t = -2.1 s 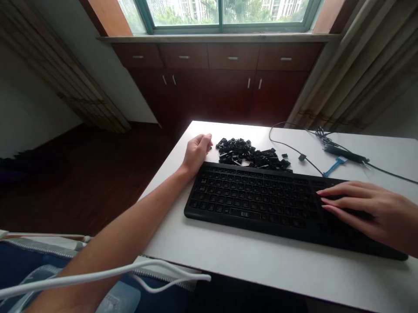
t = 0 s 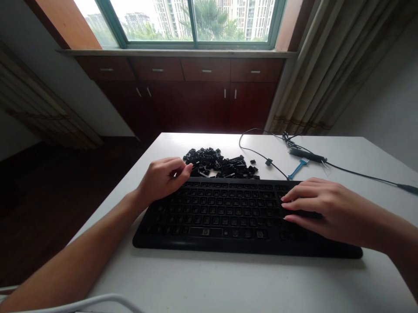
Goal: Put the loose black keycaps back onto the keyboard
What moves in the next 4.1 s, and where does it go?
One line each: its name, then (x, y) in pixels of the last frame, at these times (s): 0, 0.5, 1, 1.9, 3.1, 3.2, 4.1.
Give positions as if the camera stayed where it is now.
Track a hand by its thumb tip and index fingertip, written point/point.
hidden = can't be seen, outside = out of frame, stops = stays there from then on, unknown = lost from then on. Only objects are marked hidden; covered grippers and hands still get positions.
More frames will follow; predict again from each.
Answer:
flat black keycap: hidden hidden hidden (287, 203) (272, 178) stops
left hand: (190, 169)/(180, 178) (193, 180)/(184, 186) stops
right hand: (293, 219)/(285, 214) (294, 219)/(279, 202) (295, 218)/(279, 201) (299, 205)/(283, 202) (286, 176)/(277, 172) (287, 176)/(278, 171) (301, 165)/(279, 170)

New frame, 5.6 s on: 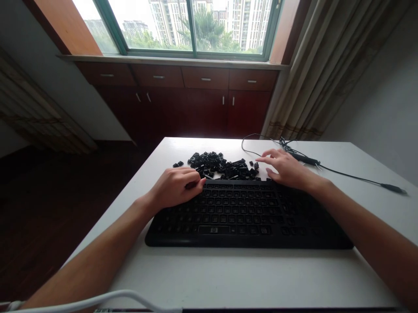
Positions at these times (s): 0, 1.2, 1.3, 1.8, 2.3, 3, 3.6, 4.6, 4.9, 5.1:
small black keycap: hidden (274, 172) (275, 174) (265, 195) (259, 206) (252, 229) (251, 232) (252, 231) (245, 231) (251, 224)
left hand: (201, 182)/(189, 190) (196, 171)/(189, 181) (196, 171)/(189, 181) (198, 174)/(189, 183) stops
right hand: (266, 169)/(254, 160) (275, 178)/(273, 171) (276, 180)/(274, 174) (271, 202)/(262, 193) (265, 214)/(259, 204) (261, 237)/(257, 234) (263, 243)/(252, 231) (263, 237)/(257, 232) (253, 238)/(247, 231) (262, 230)/(252, 223)

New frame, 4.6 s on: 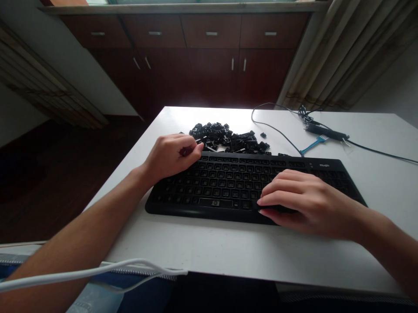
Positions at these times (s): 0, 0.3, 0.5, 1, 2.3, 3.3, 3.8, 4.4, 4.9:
small black keycap: (257, 207) (250, 207) (257, 200) (272, 205) (271, 210) (272, 207) (273, 211) (273, 212) (268, 207)
right hand: (271, 214)/(264, 209) (258, 214)/(252, 207) (269, 207)/(258, 199) (286, 206)/(267, 187) (288, 217)/(269, 213) (288, 218)/(270, 208) (290, 223)/(275, 220) (284, 218)/(289, 227) (282, 213)/(269, 206)

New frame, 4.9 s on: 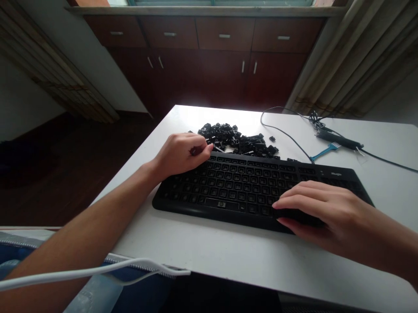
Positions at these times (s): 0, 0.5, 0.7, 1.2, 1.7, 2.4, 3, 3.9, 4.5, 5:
small black keycap: (276, 213) (295, 169) (314, 152) (313, 153) hidden hidden (324, 148) stops
black keycap: hidden hidden hidden hidden (262, 142) (276, 143) (264, 167) (262, 182) (257, 186) (310, 142)
left hand: (211, 149)/(197, 157) (210, 149)/(196, 157) (210, 149)/(197, 157) (211, 150)/(195, 156) (210, 150)/(195, 157) (210, 148)/(198, 156) (245, 183)/(258, 166) (256, 187)/(260, 177) (251, 186)/(255, 182) (219, 149)/(221, 145)
right hand: (290, 220)/(277, 212) (300, 181)/(295, 170) (318, 153)/(316, 148) (316, 150)/(315, 150) (260, 145)/(261, 146) (280, 146)/(276, 141) (276, 179)/(264, 156) (258, 200)/(267, 174) (271, 198)/(260, 190) (319, 143)/(305, 141)

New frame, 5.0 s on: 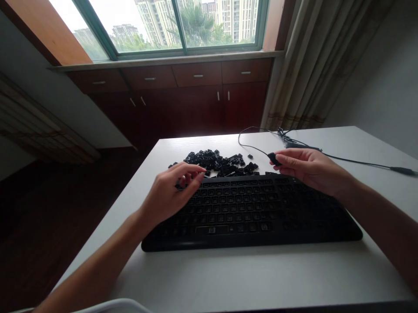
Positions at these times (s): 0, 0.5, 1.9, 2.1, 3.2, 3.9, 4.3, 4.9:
black keycap: (274, 159) (271, 176) hidden hidden hidden hidden hidden hidden
left hand: (202, 178)/(204, 173) (191, 173)/(190, 170) (192, 175)/(190, 175) stops
right hand: (280, 160)/(272, 158) (280, 186)/(273, 181) (275, 195)/(274, 199) (269, 176)/(268, 178) (260, 186)/(271, 178) (260, 184)/(269, 181) (260, 187)/(268, 180) (229, 173)/(225, 166)

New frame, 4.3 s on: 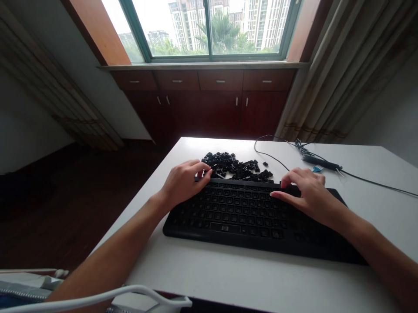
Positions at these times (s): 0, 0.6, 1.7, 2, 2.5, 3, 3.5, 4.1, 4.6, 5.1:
wide black keycap: hidden (246, 170) (244, 187) (241, 190) (239, 187) (240, 187) (239, 188) (238, 188) (239, 190) (263, 172)
left hand: (210, 173)/(208, 173) (212, 173)/(211, 174) (238, 200)/(240, 183) (236, 199)/(240, 188) (233, 194)/(239, 182) (233, 194)/(239, 182) (234, 195)/(239, 184) (235, 195)/(239, 185) (233, 197)/(239, 190) (231, 196)/(238, 184)
right hand: (274, 195)/(283, 189) (246, 176)/(242, 169) (253, 182)/(244, 182) (250, 185)/(242, 185) (246, 195)/(243, 182) (245, 198)/(243, 185) (244, 199)/(242, 187) (245, 199)/(240, 186) (246, 198)/(238, 187) (268, 176)/(262, 169)

